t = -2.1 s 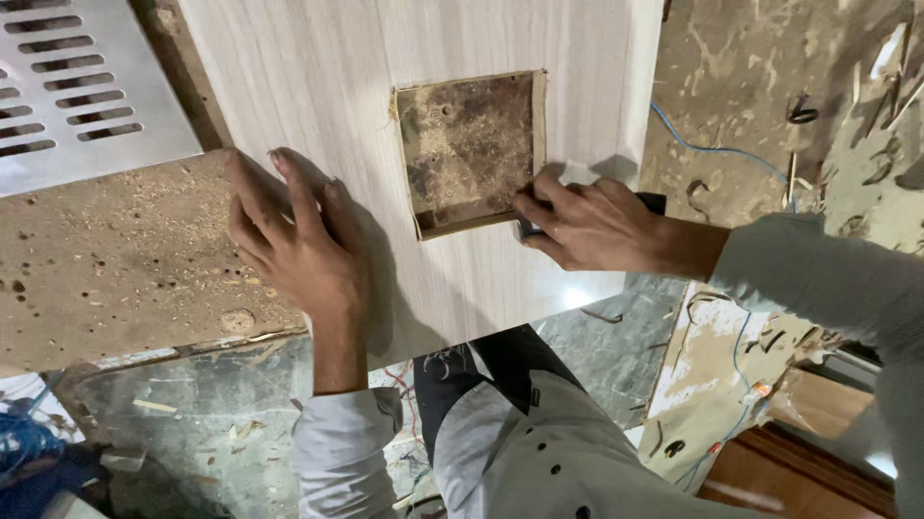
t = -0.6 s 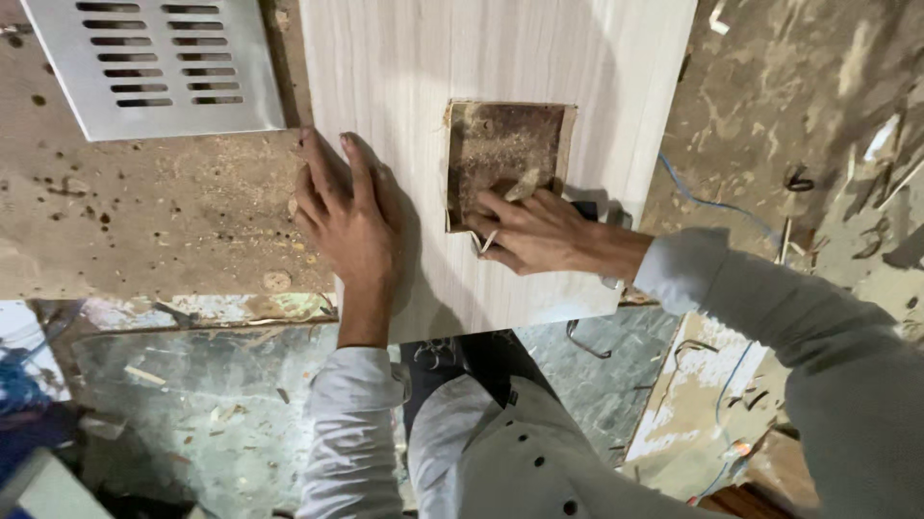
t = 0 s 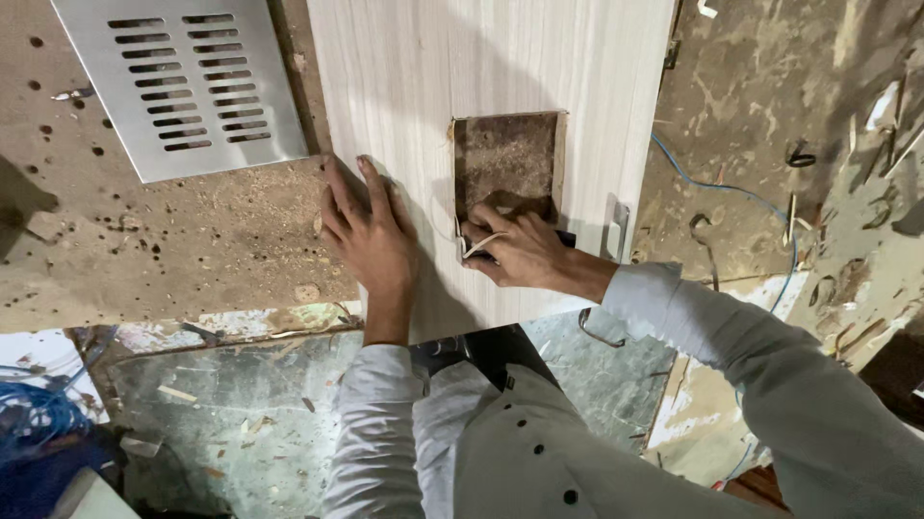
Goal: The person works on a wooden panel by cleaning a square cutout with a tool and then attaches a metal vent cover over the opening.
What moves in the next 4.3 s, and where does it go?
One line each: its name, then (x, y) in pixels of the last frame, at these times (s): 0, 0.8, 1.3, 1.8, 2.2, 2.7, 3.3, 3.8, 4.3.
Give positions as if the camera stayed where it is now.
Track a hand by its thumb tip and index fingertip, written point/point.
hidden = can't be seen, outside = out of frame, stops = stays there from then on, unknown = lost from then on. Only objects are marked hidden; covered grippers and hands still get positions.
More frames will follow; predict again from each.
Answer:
light wooden panel with square cutout: (494, 110) (494, 110) (494, 110) (494, 110) (494, 110) (489, 107) (471, 87) (485, 84) (481, 82)
flat black scraper blade: (517, 247) (504, 301) (481, 274) (467, 271) (476, 266) (471, 253) (453, 218) (452, 192) (424, 173)
left hand: (391, 191)/(366, 161) (425, 227)/(457, 200) (429, 229)/(438, 218) (421, 220)/(440, 209) (430, 234)/(438, 203) (420, 239)/(424, 209) (379, 33)/outside (397, 44)/outside (391, 45)/outside
right hand: (473, 271)/(473, 229) (478, 304)/(509, 261) (438, 263)/(463, 229) (426, 256)/(448, 225) (430, 254)/(444, 227) (428, 238)/(443, 211) (404, 208)/(435, 171) (418, 164)/(444, 139) (394, 129)/(424, 126)

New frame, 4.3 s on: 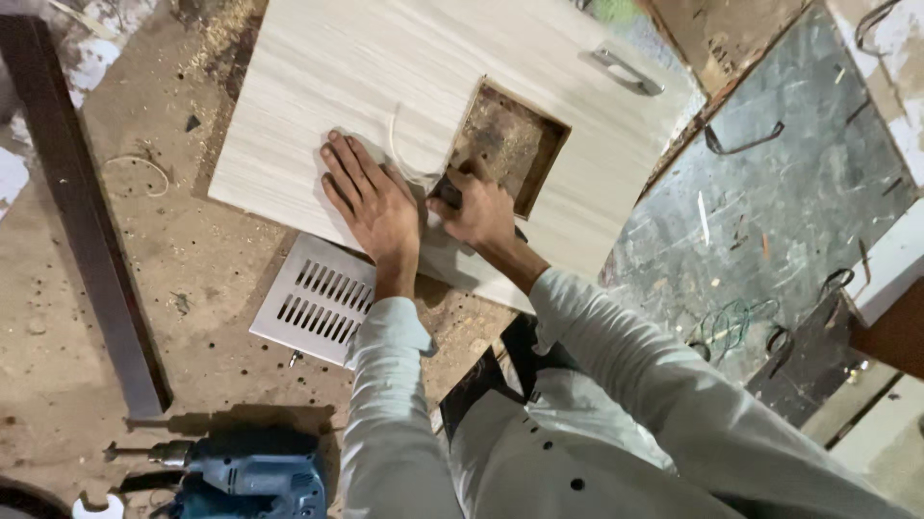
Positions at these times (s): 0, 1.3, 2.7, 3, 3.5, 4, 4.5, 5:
flat black scraper blade: (474, 211) (465, 137) (516, 119) (704, 286) (757, 262) (682, 100) (765, 43) outside
left hand: (385, 165)/(346, 135) (409, 190)/(388, 144) (407, 190)/(394, 144) (400, 192)/(387, 150) (394, 197)/(378, 158) (501, 216)/(427, 261) (489, 249)/(431, 282) (542, 38)/(511, 53)
right hand: (433, 207)/(446, 184) (441, 117)/(465, 120) (537, 60)/(515, 81) (753, 259)/(718, 260) (752, 218)/(728, 219) (672, 118)/(653, 111) (788, 35)/(723, 65) outside

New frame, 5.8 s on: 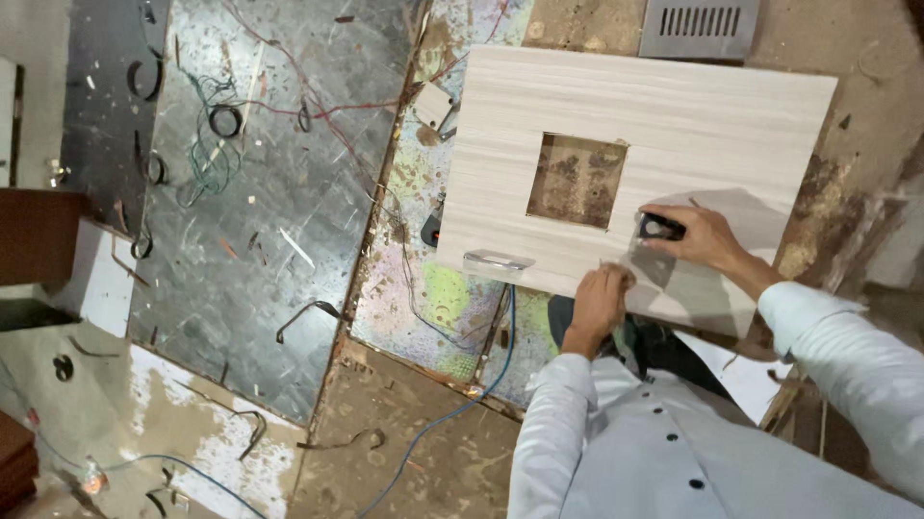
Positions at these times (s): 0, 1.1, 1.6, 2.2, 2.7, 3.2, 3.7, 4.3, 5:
light wooden panel with square cutout: (628, 180) (628, 180) (628, 180) (628, 180) (628, 180) (628, 180) (628, 180) (628, 180) (600, 180)
flat black scraper blade: (664, 228) (653, 213) (642, 232) (568, 223) (560, 238) (537, 241) (537, 240) (678, 301) (797, 275)
left hand: (627, 282)/(626, 276) (569, 271)/(541, 290) (567, 282)/(536, 301) (569, 274)/(542, 293) (558, 280)/(521, 299) (488, 191)/(454, 169) (487, 196)/(453, 174) (378, 194)/(368, 185) (456, 147)/(450, 175)
right hand: (644, 248)/(641, 209) (623, 250)/(603, 219) (607, 261)/(589, 230) (534, 240)/(530, 211) (523, 244)/(533, 214) (510, 232)/(536, 213) (506, 222)/(530, 208) (654, 269)/(673, 264) (773, 262)/(785, 266)

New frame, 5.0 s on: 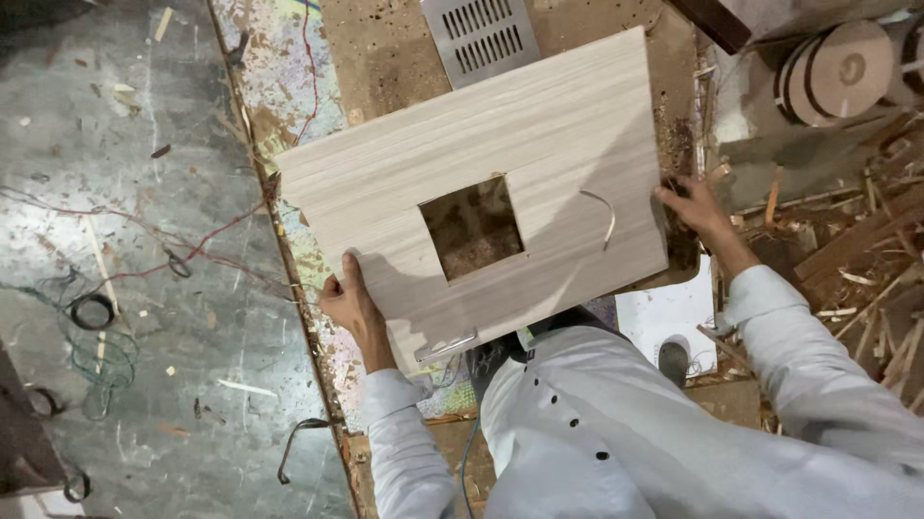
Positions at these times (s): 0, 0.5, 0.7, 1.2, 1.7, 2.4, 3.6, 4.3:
light wooden panel with square cutout: (488, 205) (579, 193) (573, 205) (584, 341) (530, 281) (498, 214) (507, 220) (507, 220)
flat black scraper blade: (679, 193) (720, 194) (717, 210) (839, 423) (694, 392) (595, 407) (545, 256) (495, 255)
left hand: (347, 255)/(356, 280) (286, 278)/(283, 257) (280, 287)/(265, 259) (346, 407)/(382, 375) (384, 355)/(374, 326) (372, 282)/(360, 267) (468, 310)/(457, 330) (471, 310)/(458, 329)
right hand: (656, 193)/(666, 188) (727, 165)/(722, 183) (726, 177)/(719, 180) (893, 402)/(859, 361) (689, 370)/(692, 353) (591, 380)/(582, 357) (528, 283)/(509, 255) (477, 280)/(460, 256)

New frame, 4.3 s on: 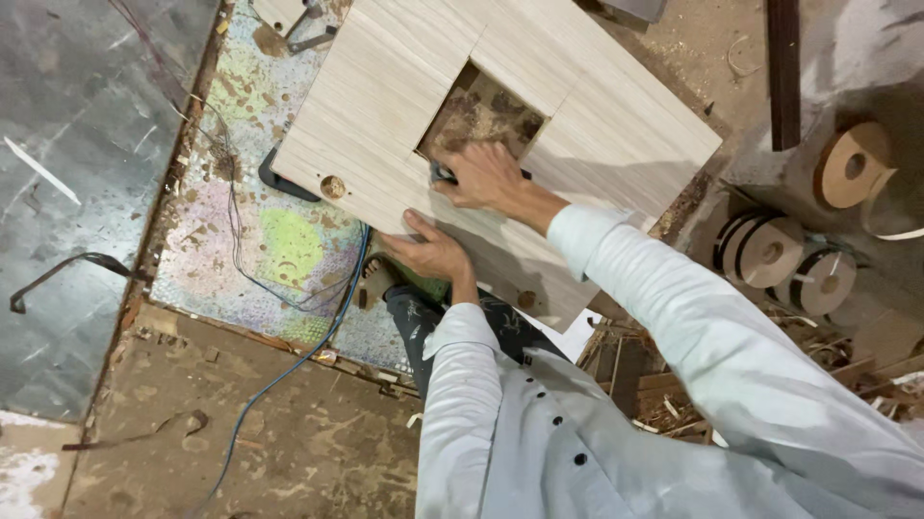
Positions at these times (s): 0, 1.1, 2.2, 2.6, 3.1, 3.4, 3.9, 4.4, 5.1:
flat black scraper blade: (474, 174) (437, 186) (440, 100) (449, 89) (480, 95) (457, 140) (415, 62) (445, 65) (513, 113)
left hand: (411, 212)/(381, 227) (339, 124)/(289, 99) (386, 51)/(339, 7) (389, 60)/(342, 15) (376, 44)/outside (480, 47)/(486, 44) outside (551, 36)/(578, 16) (541, 32)/(568, 10)
right hand: (438, 187)/(436, 151) (411, 178)/(437, 154) (425, 77)/(451, 81) (437, 58)/(451, 78) (474, 62)/(478, 83) (441, 119)/(474, 139) (417, 29)/(432, 85) (460, 39)/(464, 87) (533, 87)/(514, 111)

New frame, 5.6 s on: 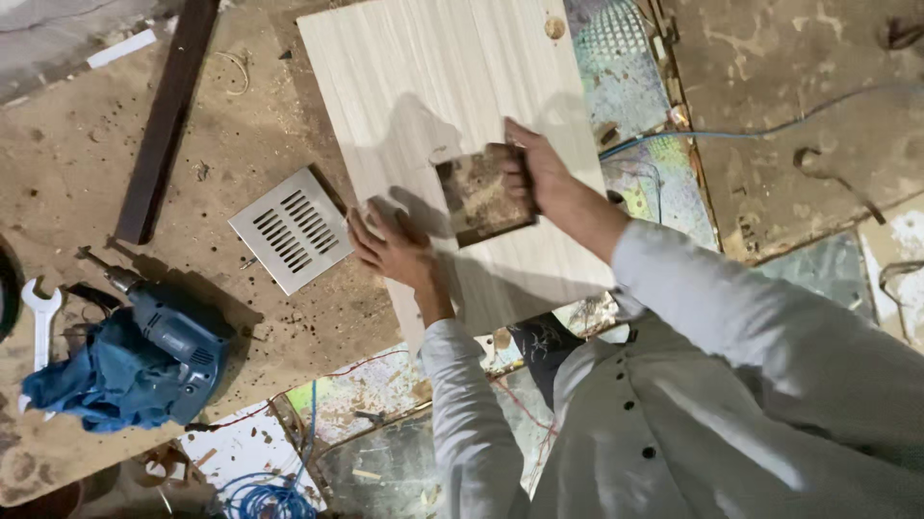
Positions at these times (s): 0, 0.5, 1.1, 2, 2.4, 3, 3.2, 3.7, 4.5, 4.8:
flat black scraper blade: (523, 176) (889, 73) outside (384, 166) (391, 175) (408, 184) (447, 165) (465, 146) (473, 122) (477, 115)
left hand: (403, 210)/(372, 202) (428, 148)/(428, 145) (556, 96)/(544, 95) (458, 54)/(483, 84) (452, 50)/(474, 82) (448, 50)/(462, 83) (449, 60)/(463, 87) (441, 51)/(457, 87) (443, 56)/(463, 90) (418, 46)/(440, 86)
right hand: (509, 123)/(499, 154) (849, 44)/(829, 60) (613, 2)/(560, 9) (413, 135)/(423, 171) (414, 140)/(440, 165) (433, 138)/(449, 166) (468, 124)/(481, 154) (494, 113)/(501, 151) (512, 105)/(505, 142) (512, 114)/(500, 142)

